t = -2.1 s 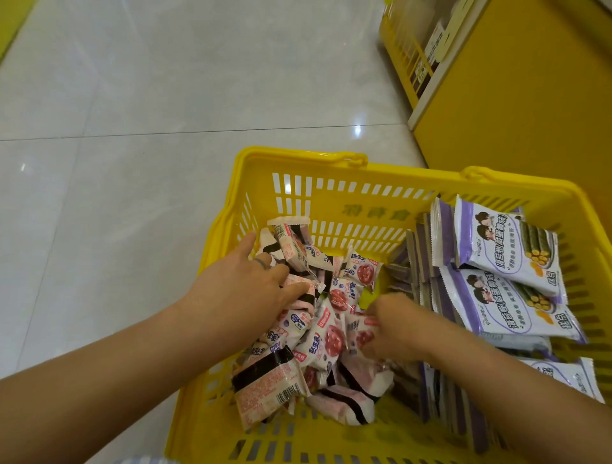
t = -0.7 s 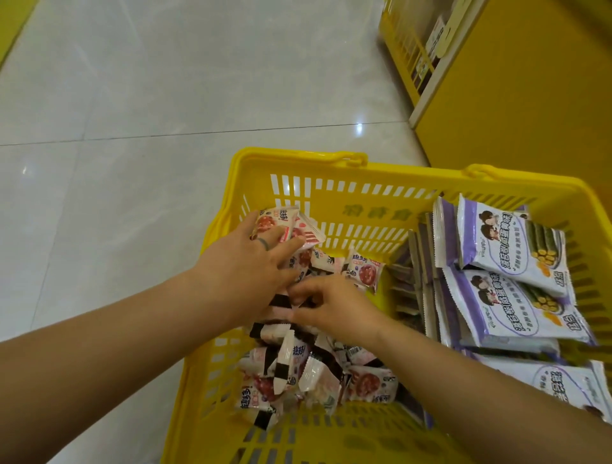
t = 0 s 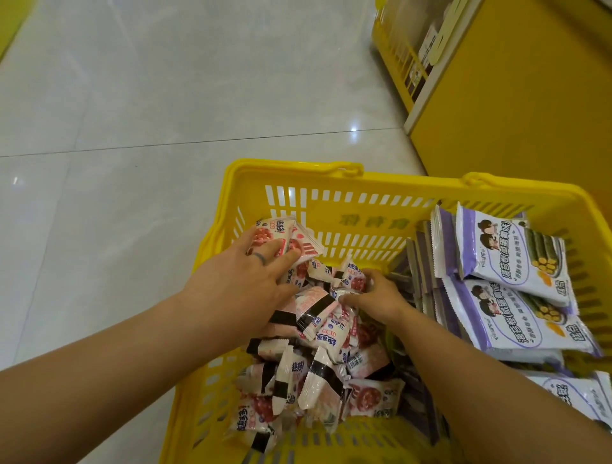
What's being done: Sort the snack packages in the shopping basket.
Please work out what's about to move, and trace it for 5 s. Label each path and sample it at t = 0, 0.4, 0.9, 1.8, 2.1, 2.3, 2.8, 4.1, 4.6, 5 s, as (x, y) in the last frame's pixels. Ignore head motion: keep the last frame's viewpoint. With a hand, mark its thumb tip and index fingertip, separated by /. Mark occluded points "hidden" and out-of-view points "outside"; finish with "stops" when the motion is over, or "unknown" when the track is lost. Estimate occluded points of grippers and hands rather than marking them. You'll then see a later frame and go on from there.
white and purple seaweed roll packet: (513, 255) (513, 255) (513, 255) (513, 255) (513, 255) (513, 255) (513, 255) (504, 250) (535, 210) (448, 230)
white and purple seaweed roll packet: (521, 319) (521, 319) (521, 319) (521, 319) (521, 319) (521, 319) (521, 319) (521, 319) (521, 319) (505, 315)
small pink cookie packet: (353, 278) (364, 264) (251, 430) (251, 430) (251, 430) (251, 430) (251, 430) hidden hidden hidden
small pink cookie packet: (373, 398) (373, 398) (373, 398) (377, 382) (296, 375) (285, 375) hidden hidden hidden hidden
left hand: (289, 319)/(309, 274) (287, 303)/(310, 276) (272, 334)/(284, 312) (278, 322)/(287, 309) (274, 300)/(289, 284) (287, 342)/(294, 318) (296, 358)/(312, 321) (460, 260)/(451, 240) (526, 208)/(504, 188) (456, 206)/(420, 188)
right hand: (335, 299)/(356, 274) (363, 268)/(370, 261) (346, 331)/(344, 325) (383, 367)/(365, 341) (304, 397)/(301, 353) (303, 388)/(285, 333) (321, 324)/(346, 301) (502, 292)/(507, 204) (536, 254)/(536, 181) (506, 351)/(479, 261)

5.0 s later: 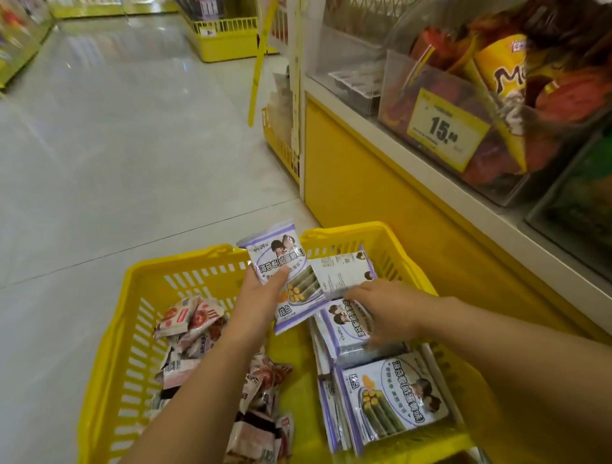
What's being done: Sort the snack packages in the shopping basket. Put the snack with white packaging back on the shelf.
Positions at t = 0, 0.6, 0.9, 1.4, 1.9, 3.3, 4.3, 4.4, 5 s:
white and purple seaweed roll packet: (286, 276) (288, 267) (256, 261) (218, 241) (159, 115) hidden hidden hidden hidden
white and purple seaweed roll packet: (354, 323) (324, 246) (297, 272) (266, 250) (283, 158) hidden hidden hidden hidden
white and purple seaweed roll packet: (342, 272) (342, 272) (342, 272) (326, 267) hidden hidden hidden hidden hidden
left hand: (285, 259)/(271, 251) (285, 239)/(280, 237) (290, 258)/(253, 255) (253, 233)/(225, 231) (248, 111)/(185, 60) unknown
right hand: (358, 350)/(333, 289) (306, 244)/(323, 224) (331, 259)/(326, 237) (339, 287)/(331, 237) outside/(456, 91) unknown

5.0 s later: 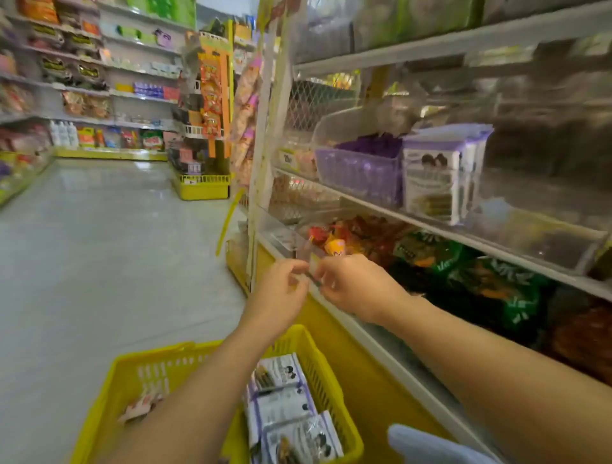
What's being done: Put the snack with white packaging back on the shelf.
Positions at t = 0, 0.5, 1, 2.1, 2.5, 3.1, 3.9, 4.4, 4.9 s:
white and purple seaweed roll packet: (301, 443) (301, 443) (282, 422) (229, 378) (218, 378) (186, 380) (203, 398) (228, 402) (232, 400)
white and purple seaweed roll packet: hidden hidden (297, 455) (263, 331) (232, 353) (212, 376) (225, 398) (247, 405) (246, 408)
white and purple seaweed roll packet: (283, 407) (283, 407) (283, 407) (283, 407) (283, 407) (283, 407) (272, 415) (291, 409) (282, 419)
left hand: (305, 277)/(309, 265) (269, 428)/(266, 419) (282, 415)/(281, 413) (217, 366)/(207, 374) (214, 352)/(236, 350) (209, 373)/(184, 384) (224, 390)/(204, 395) (249, 397)/(232, 408) (248, 395)/(232, 398)
right hand: (320, 285)/(313, 275) (306, 447)/(296, 421) (288, 406)/(281, 393) (264, 343)/(283, 318) (235, 394)/(252, 358) (276, 390)/(285, 355) (292, 411)/(257, 387) (277, 412)/(286, 368) (281, 394)/(291, 377)

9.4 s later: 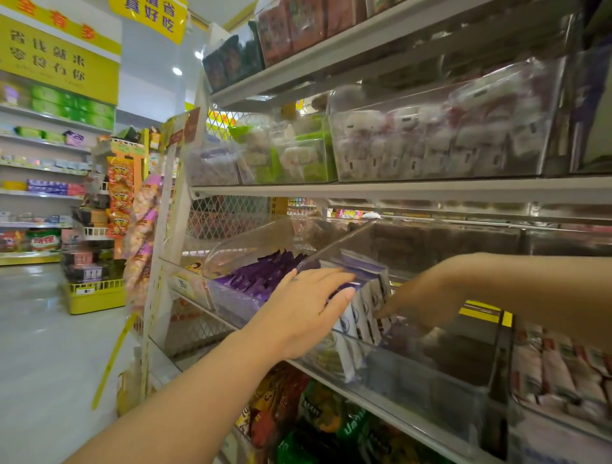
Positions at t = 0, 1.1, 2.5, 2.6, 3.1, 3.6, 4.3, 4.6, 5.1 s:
left hand: (347, 286)/(356, 270) outside outside outside outside outside outside outside outside
right hand: (401, 332)/(380, 324) outside outside outside outside outside outside outside outside

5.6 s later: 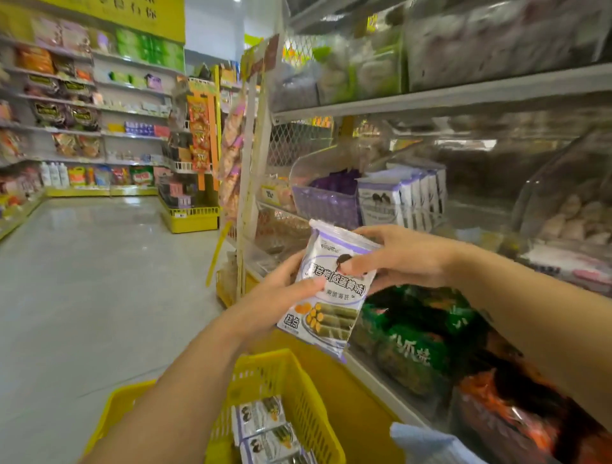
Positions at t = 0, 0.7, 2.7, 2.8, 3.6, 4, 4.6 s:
white and purple seaweed roll packet: hidden hidden outside outside outside outside (221, 423)
white and purple seaweed roll packet: (323, 292) (473, 142) hidden hidden hidden hidden hidden
white and purple seaweed roll packet: (328, 289) (481, 143) hidden hidden hidden hidden hidden
left hand: (327, 283)/(328, 252) (397, 178)/(402, 160) outside outside outside outside (249, 419)/(229, 404)
right hand: (341, 272)/(331, 254) (490, 147)/(478, 123) unknown

